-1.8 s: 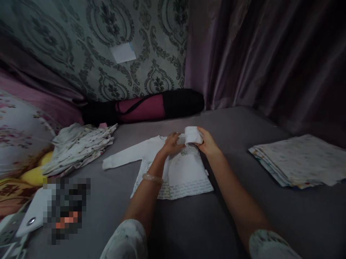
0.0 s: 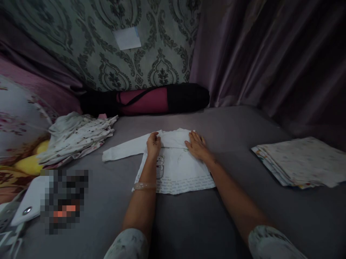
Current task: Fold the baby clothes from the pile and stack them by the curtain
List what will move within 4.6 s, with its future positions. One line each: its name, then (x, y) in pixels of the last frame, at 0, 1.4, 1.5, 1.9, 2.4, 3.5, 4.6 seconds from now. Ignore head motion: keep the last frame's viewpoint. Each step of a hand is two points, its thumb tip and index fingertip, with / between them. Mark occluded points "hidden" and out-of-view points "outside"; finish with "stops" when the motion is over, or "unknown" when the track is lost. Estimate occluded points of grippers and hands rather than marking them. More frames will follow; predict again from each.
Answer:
left hand: (160, 138)/(159, 134) (164, 151)/(163, 143) (163, 152)/(163, 144) (153, 144)/(153, 141) (118, 150)/(116, 149) (112, 146)/(108, 145) (149, 131)/(152, 127)
right hand: (186, 142)/(189, 133) (180, 137)/(188, 130) (180, 138)/(188, 131) (170, 140)/(174, 132) (160, 144)/(162, 134) (147, 144)/(149, 136) (183, 127)/(173, 131)

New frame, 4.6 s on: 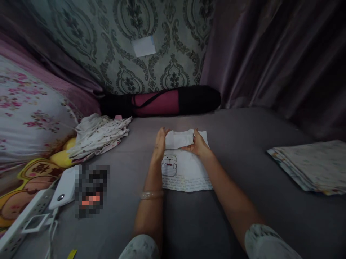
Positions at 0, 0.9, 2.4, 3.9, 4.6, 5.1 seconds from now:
left hand: (164, 131)/(166, 127) (169, 143)/(168, 135) (170, 144)/(165, 139) (156, 143)/(154, 138) (155, 143)/(154, 137) (165, 142)/(167, 134)
right hand: (195, 128)/(185, 132) (187, 137)/(187, 129) (185, 140)/(190, 134) (170, 142)/(173, 133) (157, 141)/(159, 134) (174, 136)/(177, 129)

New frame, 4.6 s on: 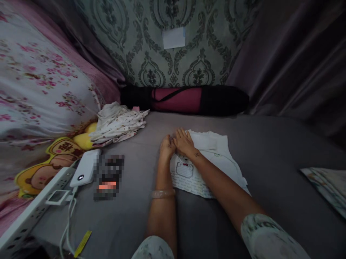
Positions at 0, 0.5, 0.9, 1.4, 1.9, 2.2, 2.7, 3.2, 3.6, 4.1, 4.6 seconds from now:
white long-sleeved baby shirt: (204, 162) (203, 163) (199, 160) (202, 160) (204, 163) (205, 164) (207, 159) (208, 146) (204, 143) stops
left hand: (172, 140)/(170, 134) (182, 141)/(184, 133) (190, 145)/(190, 140) (185, 151)/(182, 142) (180, 178)/(178, 162) (166, 189)/(178, 174) (179, 158)/(181, 157) (181, 134)/(182, 136) (177, 135)/(176, 136) (195, 136)/(192, 131) (200, 142)/(197, 136)
right hand: (175, 139)/(176, 131) (193, 136)/(196, 129) (196, 141)/(197, 135) (240, 166)/(242, 159) (241, 189)/(231, 180) (250, 197)/(235, 186) (240, 165)/(234, 161) (233, 140)/(229, 139) (229, 140)/(229, 137) (213, 137)/(211, 130) (202, 143)/(200, 136)

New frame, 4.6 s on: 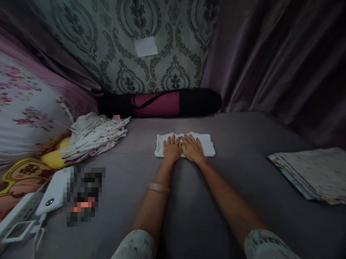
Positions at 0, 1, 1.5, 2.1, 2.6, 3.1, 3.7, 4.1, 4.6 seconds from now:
left hand: (181, 143)/(179, 138) (165, 141)/(158, 136) (166, 143)/(159, 138) (173, 143)/(167, 138) (162, 138)/(161, 136) (157, 136)/(160, 137) (152, 136)/(158, 138) (148, 135)/(154, 135) (164, 135)/(166, 133)
right hand: (183, 144)/(181, 137) (197, 139)/(201, 134) (197, 141)/(201, 135) (188, 143)/(190, 136) (177, 143)/(178, 137) (169, 142)/(171, 136) (161, 144)/(164, 137) (155, 146)/(157, 137) (169, 140)/(169, 133)

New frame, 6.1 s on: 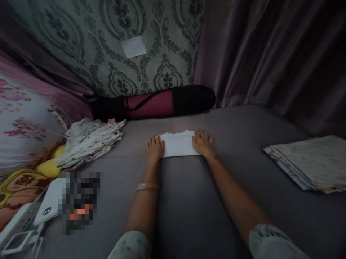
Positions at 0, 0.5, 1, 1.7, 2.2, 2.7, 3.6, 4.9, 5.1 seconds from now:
white long-sleeved baby shirt: (180, 144) (180, 144) (180, 143) (184, 125) (182, 149) (180, 149) stops
left hand: (163, 142)/(158, 138) (159, 139)/(164, 137) (159, 137)/(163, 135) (153, 129)/(159, 122) (155, 160)/(164, 155) (171, 144)/(173, 138) (166, 146)/(162, 141) (156, 148)/(158, 142) (156, 149)/(157, 142)
right hand: (194, 137)/(195, 133) (196, 135)/(195, 130) (196, 135)/(194, 131) (209, 125)/(204, 123) (210, 151)/(203, 152) (184, 140)/(180, 138) (187, 144)/(191, 137) (181, 145)/(183, 137) (180, 145)/(183, 138)

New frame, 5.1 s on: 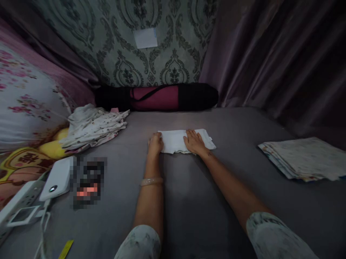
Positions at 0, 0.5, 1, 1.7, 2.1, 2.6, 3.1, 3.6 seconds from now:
right hand: (185, 137)/(187, 131) (177, 138)/(178, 131) (166, 139)/(169, 132) (156, 141)/(158, 132) (161, 138)/(161, 130) (179, 139)/(178, 132) (184, 137)/(184, 131) (190, 135)/(193, 130)

